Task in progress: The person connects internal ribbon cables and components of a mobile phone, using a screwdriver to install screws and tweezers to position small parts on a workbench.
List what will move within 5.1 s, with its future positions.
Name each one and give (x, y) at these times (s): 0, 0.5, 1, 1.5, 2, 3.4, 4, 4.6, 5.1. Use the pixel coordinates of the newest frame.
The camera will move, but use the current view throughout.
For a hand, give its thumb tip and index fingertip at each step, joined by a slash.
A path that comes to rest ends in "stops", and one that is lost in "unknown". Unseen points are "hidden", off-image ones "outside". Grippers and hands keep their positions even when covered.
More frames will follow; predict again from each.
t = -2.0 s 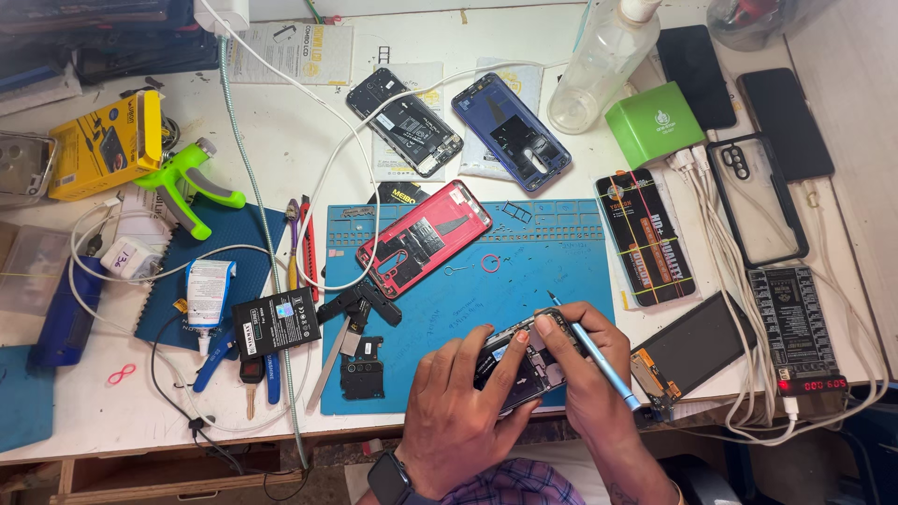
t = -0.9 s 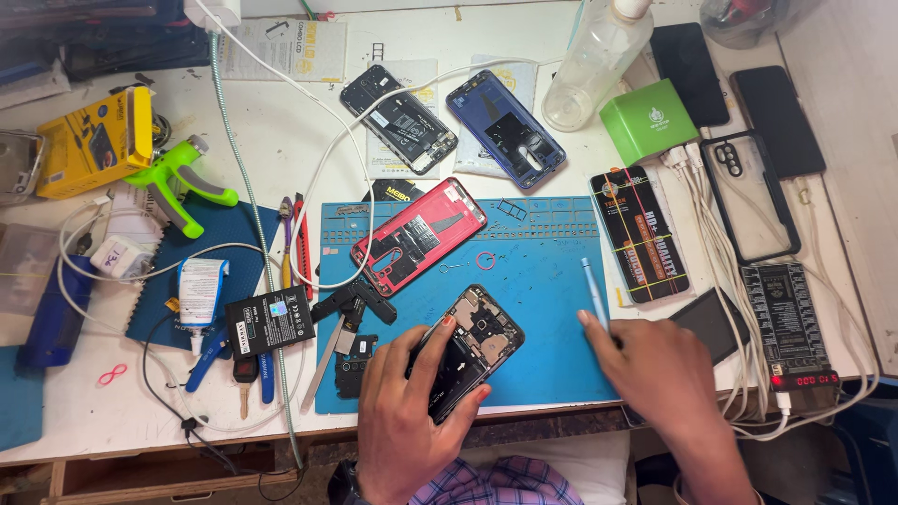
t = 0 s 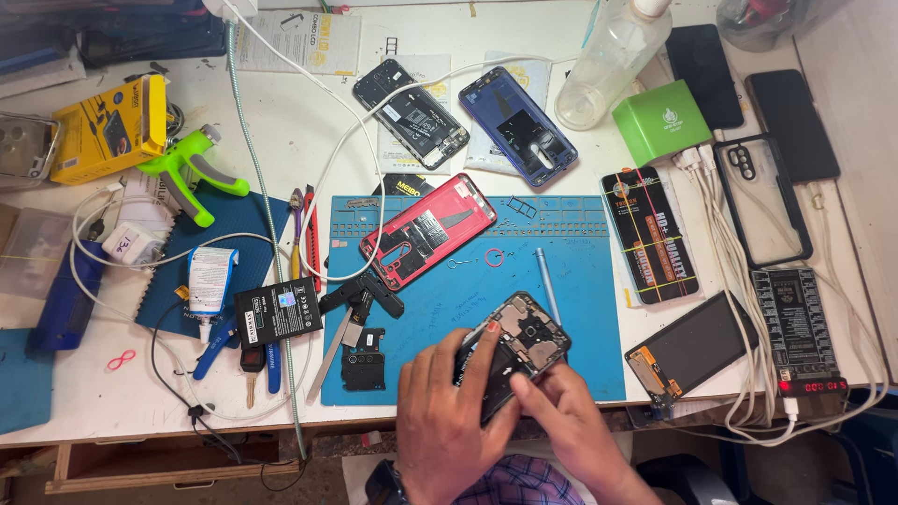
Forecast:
opened phone with exposed battery and circuit board: (502, 362) (518, 386) (569, 354) (496, 355) (495, 361) (476, 342) (482, 341) stops
light blue precision screwdriver: (549, 286) (549, 286) (573, 268) (602, 277) stops
left hand: (520, 392)/(490, 324) (466, 360)/(460, 333) (462, 363)/(456, 338) (430, 359)/(428, 328) (468, 360)/(462, 349) (448, 382)/(439, 304) (452, 368)/(447, 361) (454, 355)/(450, 347) (458, 355)/(453, 354)
right hand: (525, 381)/(510, 359) (515, 362)/(511, 322) (560, 332)/(560, 280) (474, 369)/(459, 307) (482, 363)/(493, 326) (486, 377)/(464, 306) (494, 365)/(495, 348) (498, 371)/(502, 350) (496, 379)/(502, 350)

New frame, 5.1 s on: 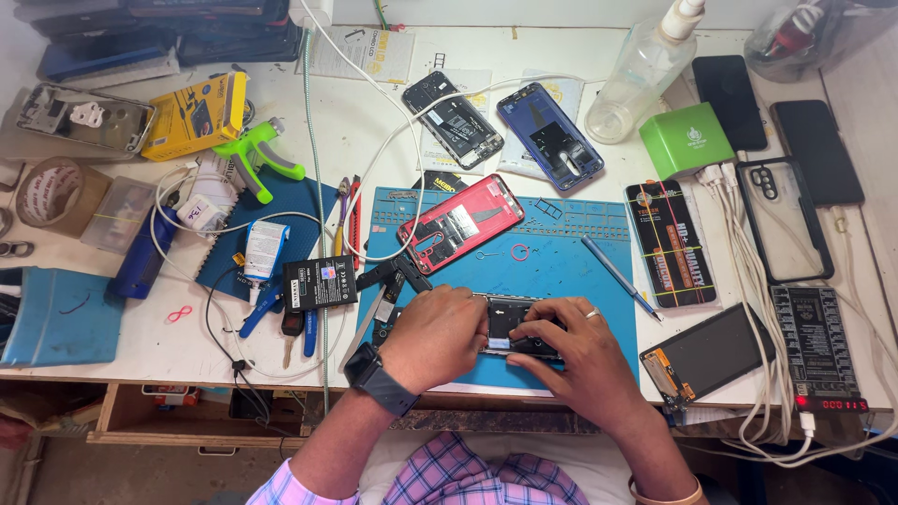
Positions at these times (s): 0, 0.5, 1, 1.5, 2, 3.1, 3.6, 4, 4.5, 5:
left hand: (477, 337)/(472, 335) (493, 312)/(487, 308) (485, 311)/(491, 305) (491, 309)/(487, 305) (494, 313)/(488, 303) (490, 309)/(484, 308) (476, 305)/(473, 294) (465, 332)/(486, 306) (475, 328)/(485, 308) (463, 328)/(484, 306)
right hand: (512, 362)/(519, 335) (530, 357)/(534, 331) (529, 358)/(536, 327) (595, 328)/(602, 299) (582, 328)/(584, 302) (562, 342)/(560, 328) (517, 328)/(509, 313) (529, 330)/(504, 309) (530, 331)/(506, 306) (534, 336)/(508, 309)

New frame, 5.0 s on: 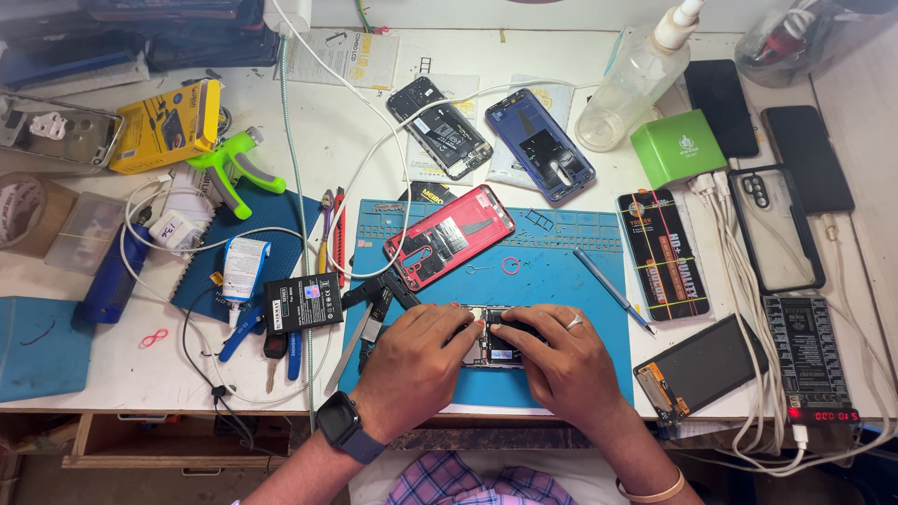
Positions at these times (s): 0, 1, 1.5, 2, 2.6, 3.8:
left hand: (454, 347)/(475, 323) (452, 345)/(479, 323) (464, 330)/(472, 324) (466, 331)/(479, 321) (463, 330)/(481, 317) (526, 344)/(556, 316)
right hand: (527, 351)/(499, 324) (524, 354)/(499, 325) (520, 359)/(497, 336) (517, 355)/(497, 337) (524, 355)/(499, 333) (574, 362)/(569, 343)

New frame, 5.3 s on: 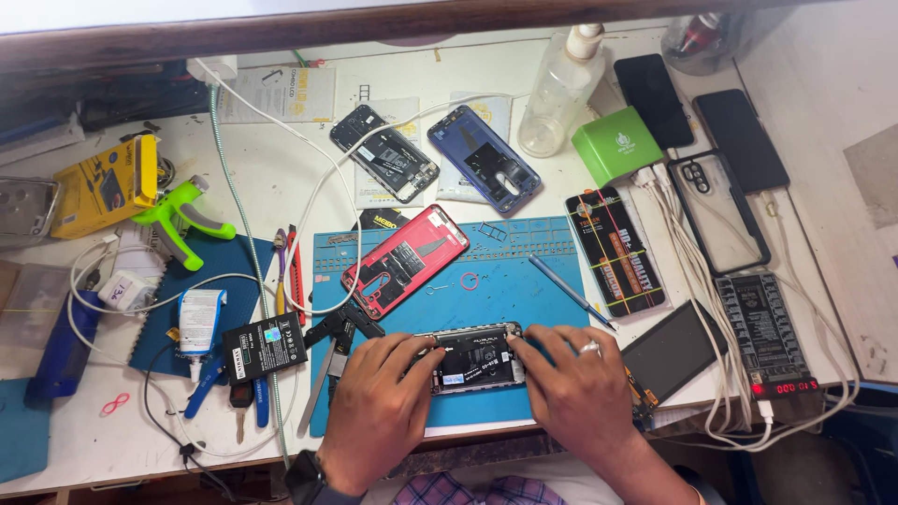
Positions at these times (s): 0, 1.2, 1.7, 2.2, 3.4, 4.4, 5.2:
left hand: (424, 381)/(438, 348) (408, 387)/(409, 357) (411, 380)/(428, 350) (402, 381)/(425, 350) (413, 421)/(423, 381) (425, 405)/(431, 380) (416, 391)/(426, 364)
right hand: (532, 367)/(516, 337) (549, 362)/(514, 329) (537, 348)/(517, 336) (544, 354)/(516, 336) (469, 403)/(450, 377) (464, 401)/(447, 375) (460, 398)/(440, 367)

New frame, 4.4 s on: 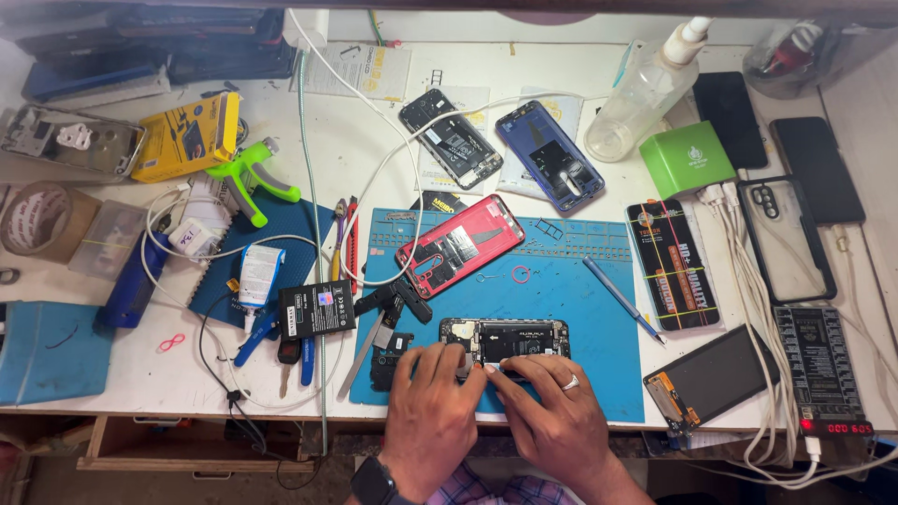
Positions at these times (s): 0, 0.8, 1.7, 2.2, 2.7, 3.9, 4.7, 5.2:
left hand: (467, 393)/(476, 369) (461, 377)/(474, 352) (474, 366)/(472, 355) (465, 386)/(475, 354) (470, 373)/(471, 369) (416, 388)/(427, 358) (452, 396)/(440, 346) (437, 396)/(440, 367)
right hand: (506, 394)/(494, 366) (503, 390)/(488, 357) (505, 388)/(491, 356) (505, 391)/(491, 358) (504, 390)/(491, 359) (498, 381)/(487, 352) (465, 383)/(476, 314) (463, 383)/(476, 314)

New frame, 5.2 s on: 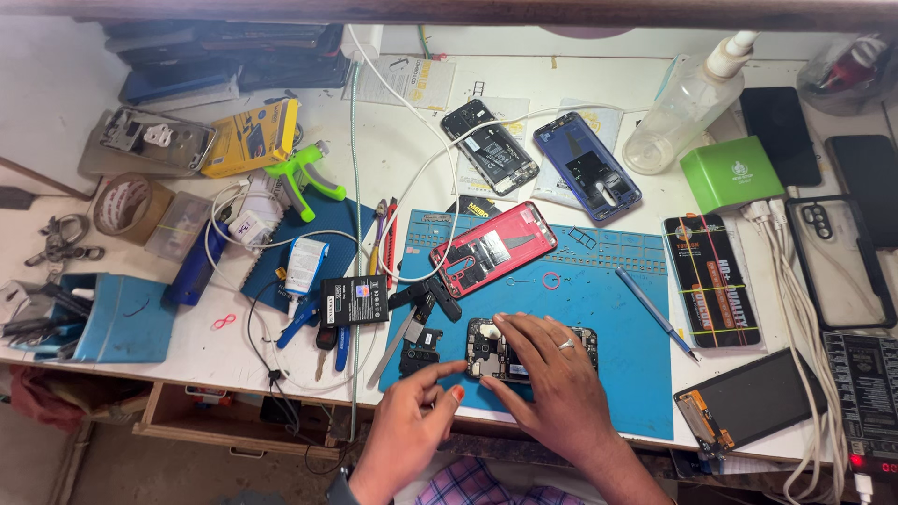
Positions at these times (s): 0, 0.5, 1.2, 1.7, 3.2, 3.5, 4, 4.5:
left hand: (460, 393)/(465, 365) (458, 387)/(468, 365) (461, 397)/(469, 365) (439, 385)/(469, 360) (490, 359)/(493, 310) (489, 344)/(495, 316) (494, 369)/(492, 317) (490, 375)/(490, 319)
right hand: (486, 381)/(502, 314) (487, 387)/(501, 321) (487, 384)/(498, 320) (488, 383)/(500, 318) (506, 386)/(517, 310) (508, 386)/(516, 311) stops

